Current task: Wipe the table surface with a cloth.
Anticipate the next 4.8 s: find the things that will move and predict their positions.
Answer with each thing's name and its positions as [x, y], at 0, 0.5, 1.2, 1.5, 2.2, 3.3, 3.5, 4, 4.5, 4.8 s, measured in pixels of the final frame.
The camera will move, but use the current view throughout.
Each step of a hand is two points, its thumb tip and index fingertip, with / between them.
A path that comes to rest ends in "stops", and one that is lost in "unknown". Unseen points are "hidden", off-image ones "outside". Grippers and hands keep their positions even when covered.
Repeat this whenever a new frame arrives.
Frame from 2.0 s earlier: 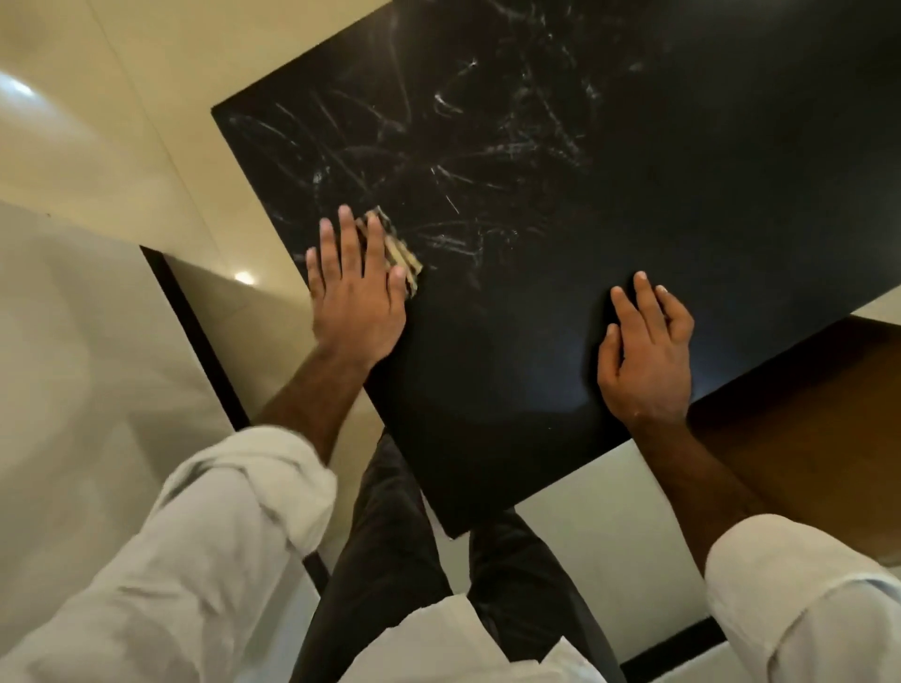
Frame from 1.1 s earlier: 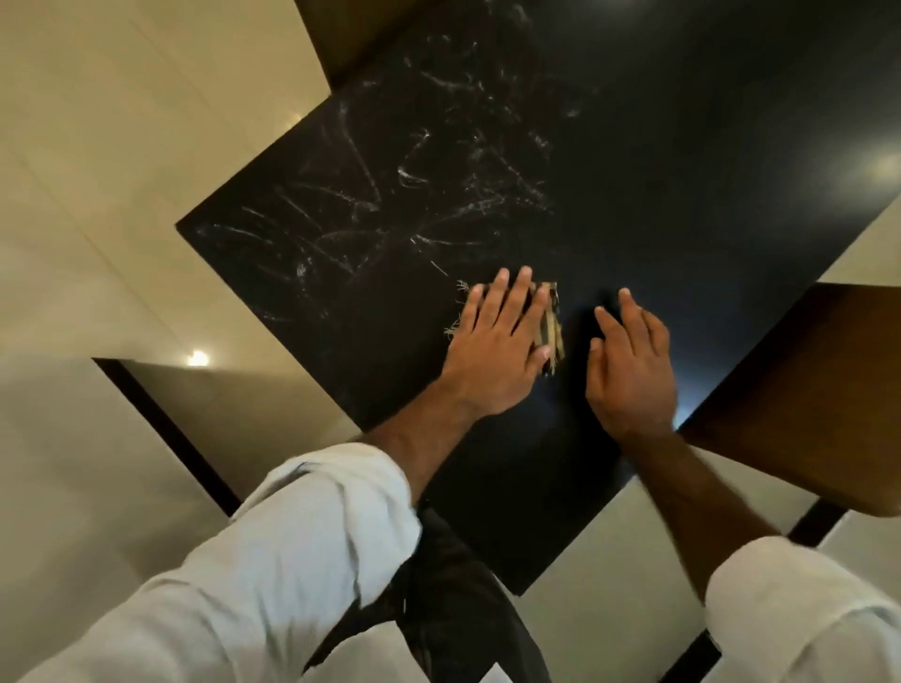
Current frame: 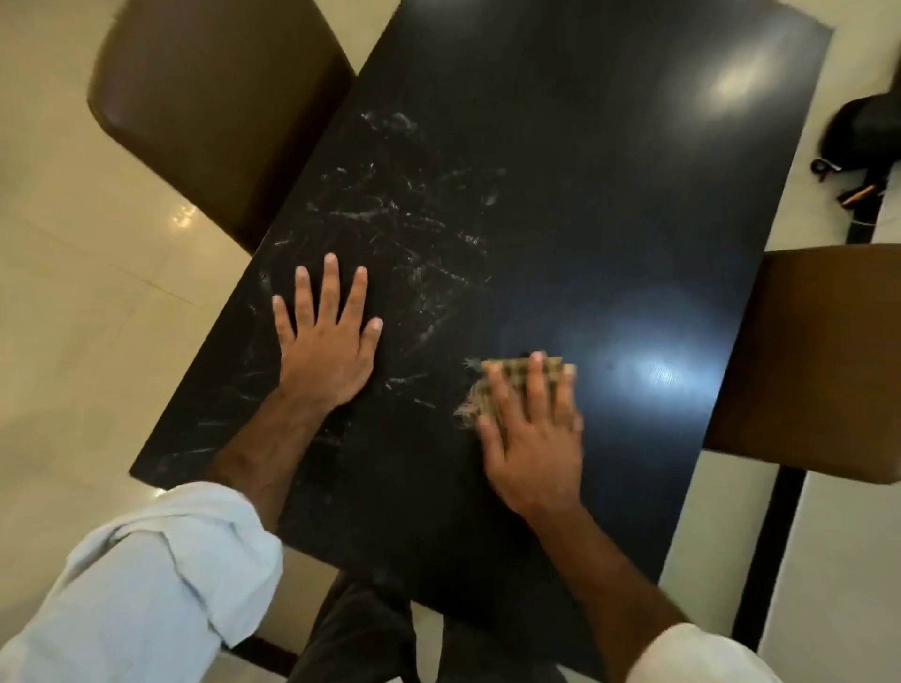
checkered cloth: [518, 394] [452, 339] [504, 265] [442, 163] [413, 256] [476, 399] [379, 476] [425, 463] [387, 546] [308, 492]
left hand: [374, 321]/[354, 269] [375, 323]/[355, 272] [373, 317]/[354, 270] [374, 315]/[352, 265] [352, 324]/[338, 268] [312, 465]/[286, 416] [314, 471]/[291, 422] [311, 466]/[291, 416] [425, 542]/[364, 495] [368, 487]/[319, 445]
right hand: [487, 419]/[505, 365] [422, 370]/[435, 313] [479, 281]/[512, 240] [412, 183]/[442, 137] [389, 282]/[404, 228] [453, 427]/[467, 371] [360, 517]/[354, 452] [402, 494]/[404, 433] [456, 460]/[458, 400] [452, 448]/[459, 396]

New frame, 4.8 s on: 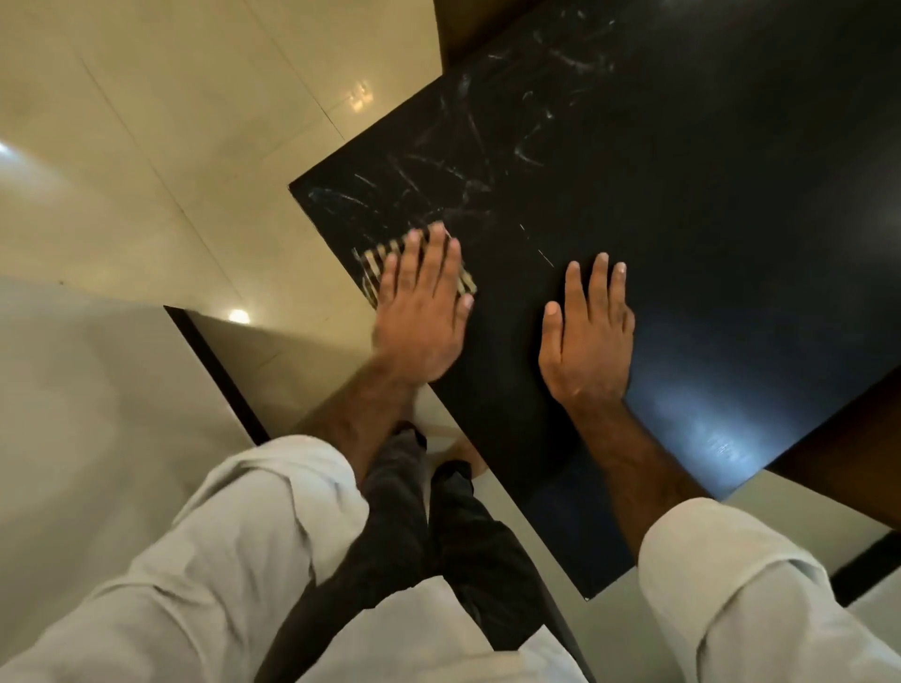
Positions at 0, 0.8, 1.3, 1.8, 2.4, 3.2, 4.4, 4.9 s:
checkered cloth: [418, 270] [448, 220] [403, 218] [494, 273] [596, 90] [608, 86] [540, 31] [604, 46]
left hand: [467, 295]/[446, 238] [493, 248]/[487, 188] [442, 245]/[433, 190] [447, 221]/[443, 171] [503, 137]/[496, 83] [526, 119]/[522, 68] [507, 139]/[478, 64] [457, 200]/[413, 137]
right hand: [557, 302]/[584, 266] [572, 304]/[592, 271] [575, 300]/[593, 269] [477, 296]/[516, 241] [551, 108]/[591, 63] [571, 111]/[611, 57] [503, 52]/[541, 2] [564, 62]/[602, 34]

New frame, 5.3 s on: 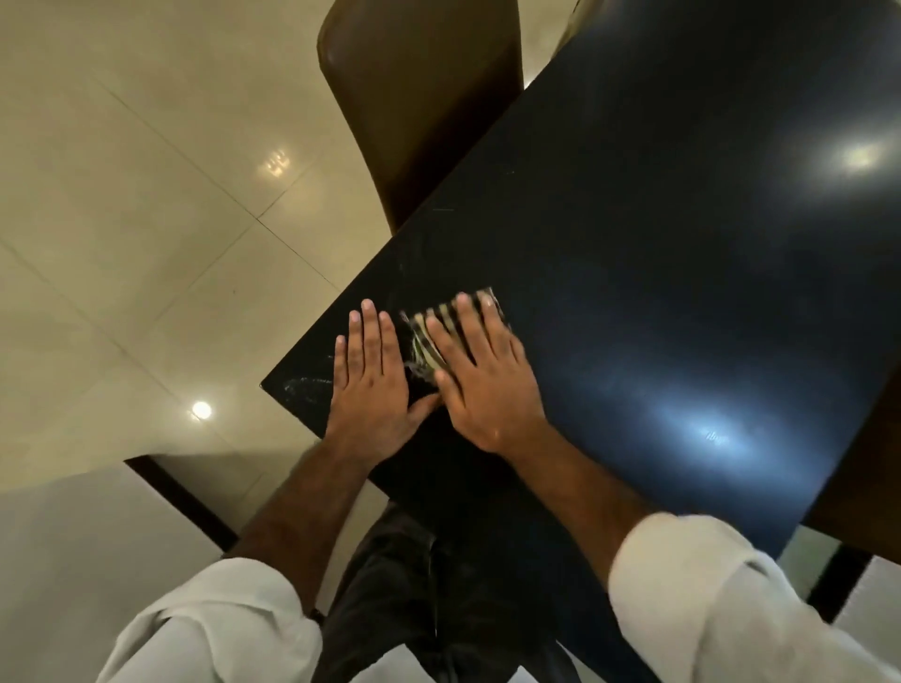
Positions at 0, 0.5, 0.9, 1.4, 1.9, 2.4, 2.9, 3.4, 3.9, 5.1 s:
checkered cloth: [456, 334] [486, 233] [520, 295] [398, 317] [397, 306] [282, 389] [476, 207] [450, 352] [539, 449] outside
left hand: [444, 385]/[381, 317] [443, 422]/[385, 355] [439, 418]/[363, 362] [443, 422]/[342, 368] [467, 315]/[434, 261] [342, 370]/[292, 340] [542, 223]/[521, 168] [507, 391]/[507, 333] [596, 505]/[603, 441] outside
right hand: [440, 372]/[441, 313] [452, 256]/[472, 205] [498, 325]/[504, 273] [379, 343]/[376, 288] [537, 349]/[556, 305] [550, 349]/[565, 308] [552, 357]/[577, 310] [574, 346]/[604, 303] [641, 441]/[669, 403] outside

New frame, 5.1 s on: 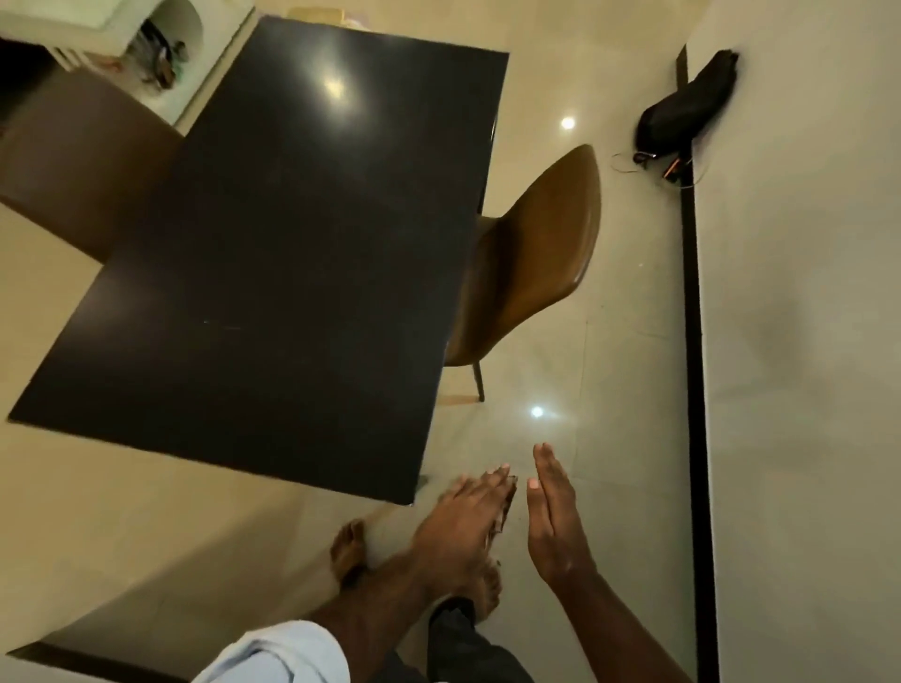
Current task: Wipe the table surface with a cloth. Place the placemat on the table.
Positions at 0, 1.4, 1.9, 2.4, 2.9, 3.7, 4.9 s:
checkered cloth: [476, 503] [727, 77] outside outside outside outside [309, 22]
left hand: [500, 533]/[513, 470] [681, 102]/[659, 58] [629, 12]/outside outside outside outside [306, 17]/[302, 30]
right hand: [532, 481]/[536, 447] [743, 96]/[727, 61] outside outside outside outside [306, 7]/[304, 10]

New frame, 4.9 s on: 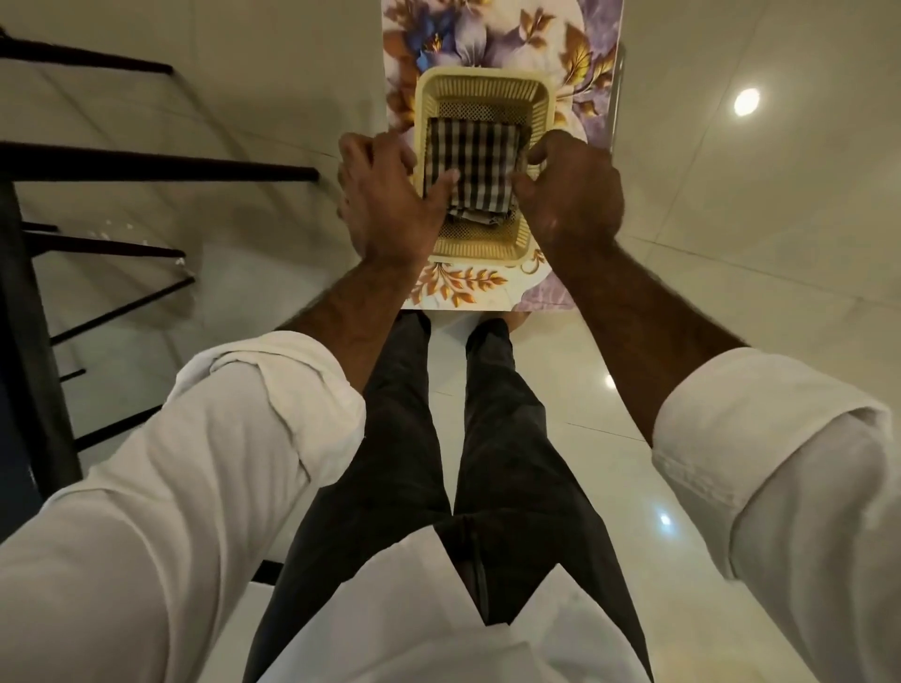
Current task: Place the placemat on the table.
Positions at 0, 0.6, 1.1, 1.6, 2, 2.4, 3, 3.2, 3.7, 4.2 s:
checkered cloth: [474, 169] [472, 165] [433, 157] [390, 162] [258, 137] [457, 181] hidden hidden hidden outside
yellow plastic basket: [481, 165] [477, 162] [441, 150] [395, 151] [250, 122] [455, 181] hidden hidden hidden outside
floral placemat: [500, 148] [500, 148] [500, 148] [505, 146] [655, 89] [776, 123] [660, 164] [623, 163] outside outside
left hand: [453, 169]/[405, 160] [431, 184]/[424, 183] [378, 188]/[368, 172] [334, 198]/[327, 179] [226, 186]/[224, 180] [432, 211]/[428, 214] [389, 162]/[431, 188] [271, 190]/[421, 211] unknown
right hand: [516, 160]/[542, 144] [604, 199]/[624, 201] [534, 256]/[590, 252] [579, 252]/[583, 243] [732, 289]/[712, 271] [880, 380]/[847, 334] [820, 368]/[784, 322] [843, 391]/[804, 339] unknown

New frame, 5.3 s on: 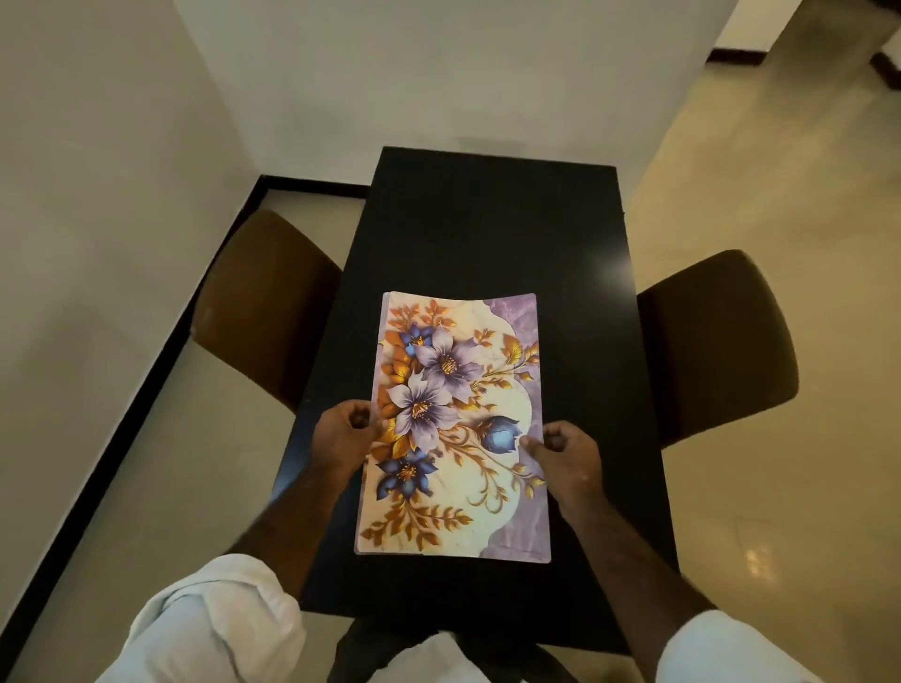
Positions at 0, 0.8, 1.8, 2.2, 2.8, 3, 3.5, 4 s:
floral placemat: [456, 420] [433, 412] [582, 307] [575, 336] [575, 333] stops
floral placemat: hidden [457, 422] [427, 414] stops
left hand: [387, 423]/[378, 416] [385, 408]/[368, 410] [500, 301]/[501, 298] [514, 325]/[510, 329] [514, 325]/[506, 328] [514, 324]/[505, 328] [514, 323]/[504, 328] [495, 313]/[487, 320]
right hand: [521, 442]/[533, 441] [501, 432]/[507, 430] [661, 329]/[662, 327] [636, 352]/[642, 351] [639, 346]/[645, 351] stops

